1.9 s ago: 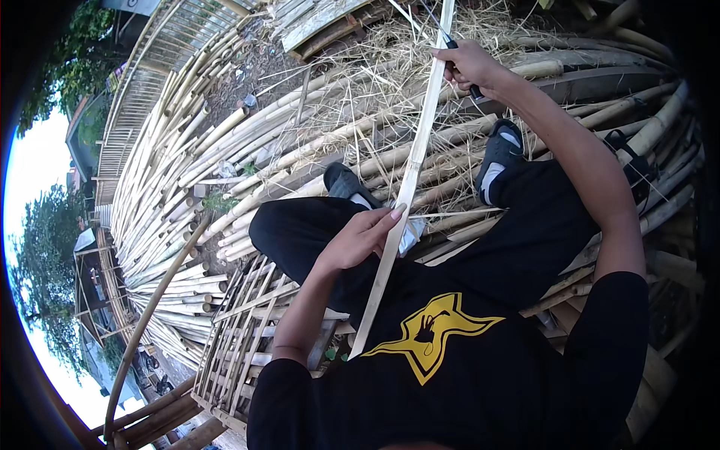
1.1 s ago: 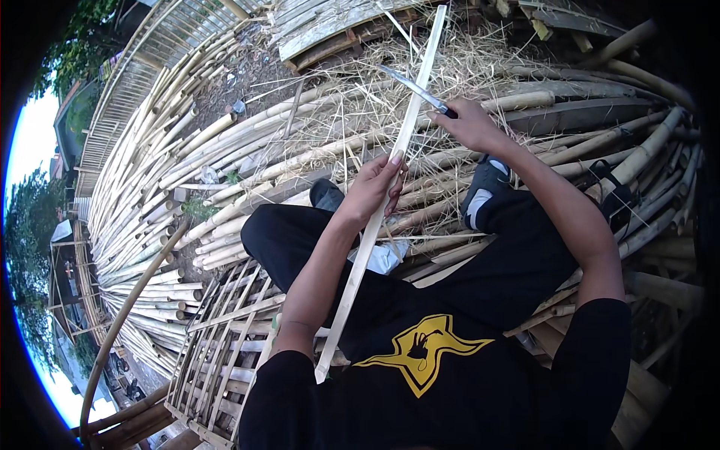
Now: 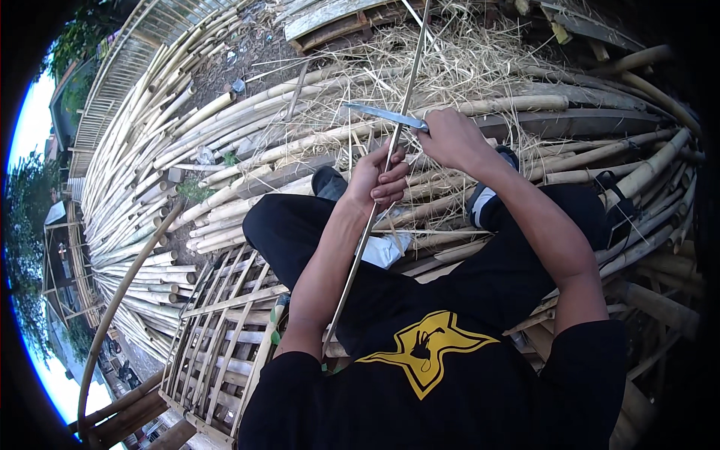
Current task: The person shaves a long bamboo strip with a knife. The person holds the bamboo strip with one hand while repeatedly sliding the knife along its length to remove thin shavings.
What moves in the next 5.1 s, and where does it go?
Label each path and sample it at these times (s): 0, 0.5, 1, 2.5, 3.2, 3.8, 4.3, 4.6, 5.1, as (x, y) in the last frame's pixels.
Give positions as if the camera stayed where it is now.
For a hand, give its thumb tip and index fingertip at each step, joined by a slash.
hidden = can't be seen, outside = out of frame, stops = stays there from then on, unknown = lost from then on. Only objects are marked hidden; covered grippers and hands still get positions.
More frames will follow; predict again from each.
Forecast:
long pale bamboo strip: (394, 146) (396, 144) (391, 151) (389, 157) (401, 169) (394, 167) (405, 181) (389, 203) (400, 183)
knife with black handle: (414, 124) (417, 123) (418, 130) (422, 127) (434, 120) (424, 134) (457, 103) (490, 88) (471, 76)
left hand: (388, 139)/(393, 160) (392, 140)/(396, 160) (387, 136)/(397, 158) (389, 137)/(400, 155) (402, 154)/(405, 176) (393, 147)/(402, 166) (401, 170)/(405, 193) (372, 222)/(376, 244) (377, 215)/(378, 238)
right hand: (422, 133)/(435, 134) (423, 134)/(438, 136) (432, 140)/(440, 140) (440, 137)/(449, 137) (445, 135)/(450, 130) (443, 146)/(450, 143) (468, 116)/(474, 114) (495, 105)/(500, 105) (448, 63)/(460, 91)

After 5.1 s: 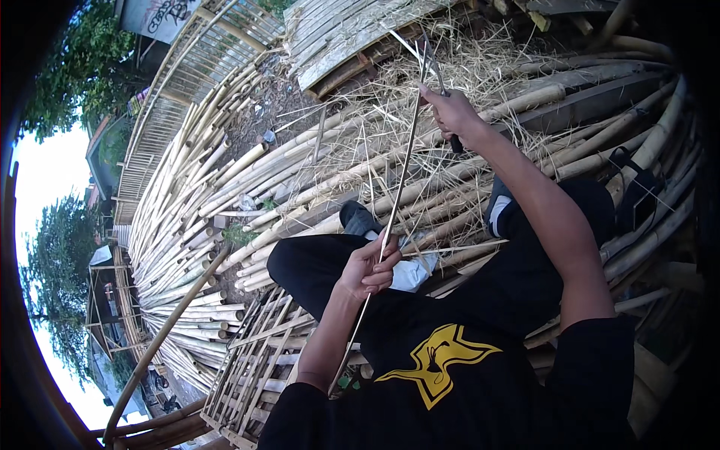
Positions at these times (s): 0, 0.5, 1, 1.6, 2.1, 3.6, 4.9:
long pale bamboo strip: (396, 202) (408, 196) (394, 190) (385, 184) (388, 191) (375, 194) (390, 226)
knife with black handle: (443, 92) (453, 88) (445, 86) (414, 155) (417, 158) (413, 143) (475, 101)
left hand: (382, 233)/(383, 253) (387, 236)/(390, 260) (380, 221)/(389, 242) (380, 169)/(391, 187) (385, 180)/(394, 198) (370, 191)/(380, 212) (381, 243)/(385, 266)
right hand: (420, 87)/(438, 109) (428, 82)/(446, 105) (433, 92)/(455, 109) (421, 163)/(438, 162) (430, 159)/(435, 156) (424, 150)/(436, 148) (491, 108)/(496, 107)

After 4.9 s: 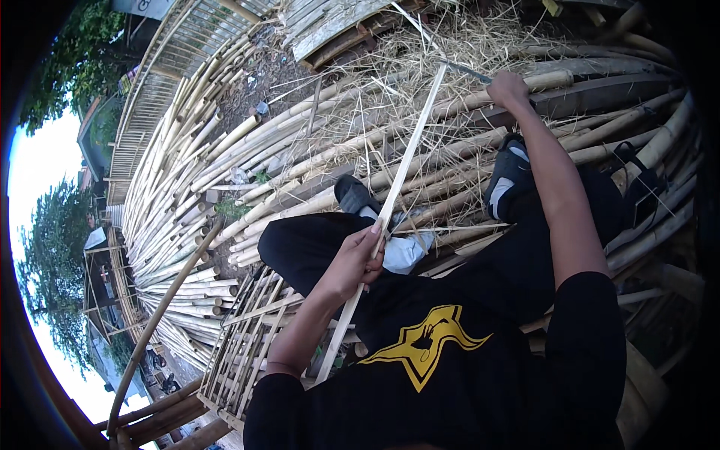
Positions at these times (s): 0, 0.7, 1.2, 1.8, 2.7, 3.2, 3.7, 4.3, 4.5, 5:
long pale bamboo strip: (389, 205) (389, 156) (421, 135) (422, 129) (299, 57) (396, 42) (391, 46) (415, 40) (427, 46) (412, 49)
knife with black handle: (481, 78) (455, 43) (477, 16) (467, 3) (411, 59) (417, 41) (420, 51) (432, 61) stops
left hand: (379, 222)/(383, 247) (389, 157)/(393, 179) (418, 142)/(429, 158) (423, 136)/(437, 144) (275, 46)/(254, 32) (402, 101)/(418, 114) (393, 114)/(402, 130) (399, 128)/(396, 137) (406, 137)/(404, 150) (402, 125)/(399, 142)
right hand: (498, 86)/(503, 86) (431, 26)/(436, 53) (451, 11)/(463, 27) (448, 11)/(473, 26) (392, 88)/(408, 90) (388, 41)/(386, 58) (414, 59)/(437, 68) (433, 69)/(454, 70) (440, 74)/(452, 72) (440, 72)/(453, 73)

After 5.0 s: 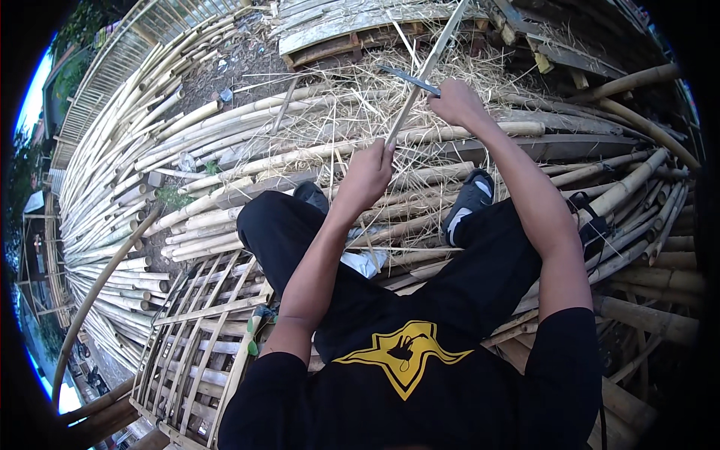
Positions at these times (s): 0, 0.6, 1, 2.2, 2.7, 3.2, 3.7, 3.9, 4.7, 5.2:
long pale bamboo strip: (425, 74) (439, 84) (446, 98) (412, 123) (396, 126) (404, 134) (398, 134) (404, 137) (398, 140) (409, 155)
knife with black handle: (429, 89) (440, 99) (451, 98) (441, 96) (423, 93) (426, 92) (421, 89) (427, 94) (423, 95) (438, 105)
left hand: (395, 144)/(385, 159) (403, 162)/(395, 173) (409, 189)/(400, 199) (408, 143)/(402, 157) (393, 139)/(386, 161) (408, 137)/(404, 164) (405, 143)/(396, 165) (411, 148)/(403, 168) (406, 153)/(399, 168) (416, 169)/(409, 179)
right hand: (436, 101)/(446, 104) (453, 104)/(457, 103) (461, 100)/(464, 99) (438, 109)/(461, 110) (426, 98)/(438, 107) (434, 91)/(438, 93) (435, 101)/(443, 100) (439, 101)/(445, 99) (433, 107)/(441, 107) (451, 110)/(455, 106)

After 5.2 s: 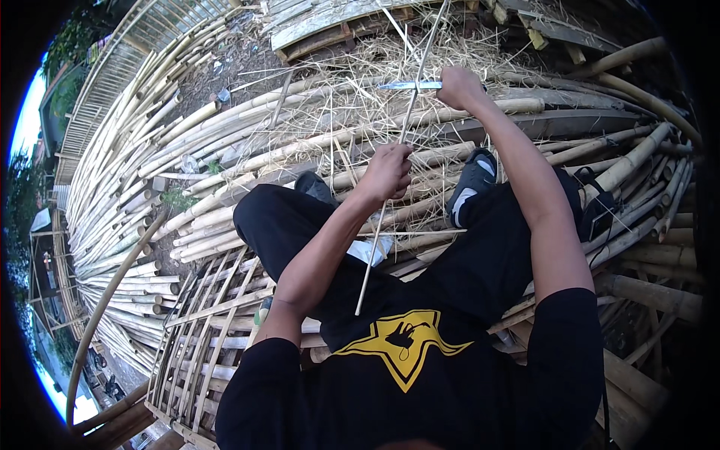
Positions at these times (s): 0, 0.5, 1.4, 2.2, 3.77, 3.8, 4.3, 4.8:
long pale bamboo strip: (404, 135) (407, 138) (369, 116) (398, 86) (381, 72) (381, 72) (418, 88) (422, 105)
knife with black handle: (432, 85) (519, 52) (407, 95) (403, 52) (396, 135) (399, 135) (445, 99) (453, 93)
left hand: (412, 148)/(406, 159) (402, 169)/(396, 185) (362, 123)/(375, 141) (386, 150)/(404, 173) (378, 143)/(378, 159) (379, 145)/(379, 160) (396, 172)/(391, 191) (388, 201)/(377, 217)
right hand: (445, 89)/(450, 85) (522, 65)/(530, 66) (387, 96)/(412, 121) (398, 57)/(406, 65) (414, 142)/(422, 138) (415, 142)/(422, 139) (453, 106)/(459, 105) (469, 98)/(473, 98)

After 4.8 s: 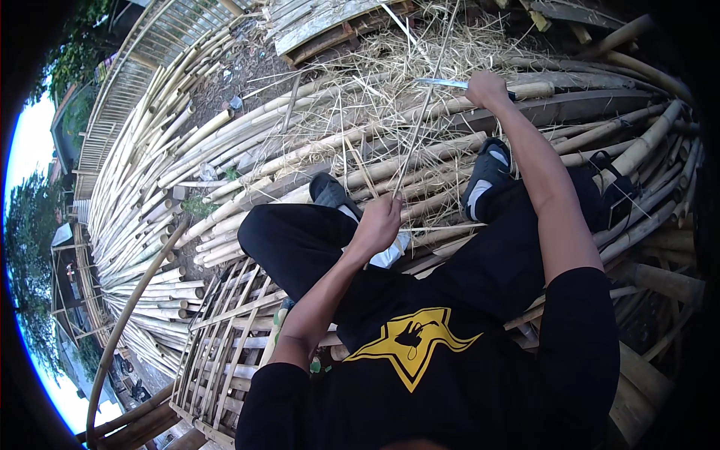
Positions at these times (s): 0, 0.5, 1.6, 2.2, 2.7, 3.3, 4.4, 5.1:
long pale bamboo strip: (428, 99) (444, 128) (417, 157) (360, 155) (372, 167) (356, 175) (361, 198) (372, 213)
knife with black handle: (461, 84) (489, 72) (488, 78) (463, 59) (473, 71) (452, 72) (467, 91) (476, 93)
left hand: (399, 197)/(390, 214) (377, 266)/(369, 281) (316, 319)/(312, 331) (306, 245)/(288, 227) (353, 198)/(343, 207) (338, 210)/(331, 219) (353, 215)/(342, 225) (350, 240)/(341, 251)
right hand: (478, 88)/(482, 88) (500, 79)/(503, 77) (501, 80)/(502, 77) (484, 73)/(486, 80) (476, 79)/(489, 84) (446, 76)/(461, 92) (481, 98)/(482, 97) (496, 97)/(499, 92)

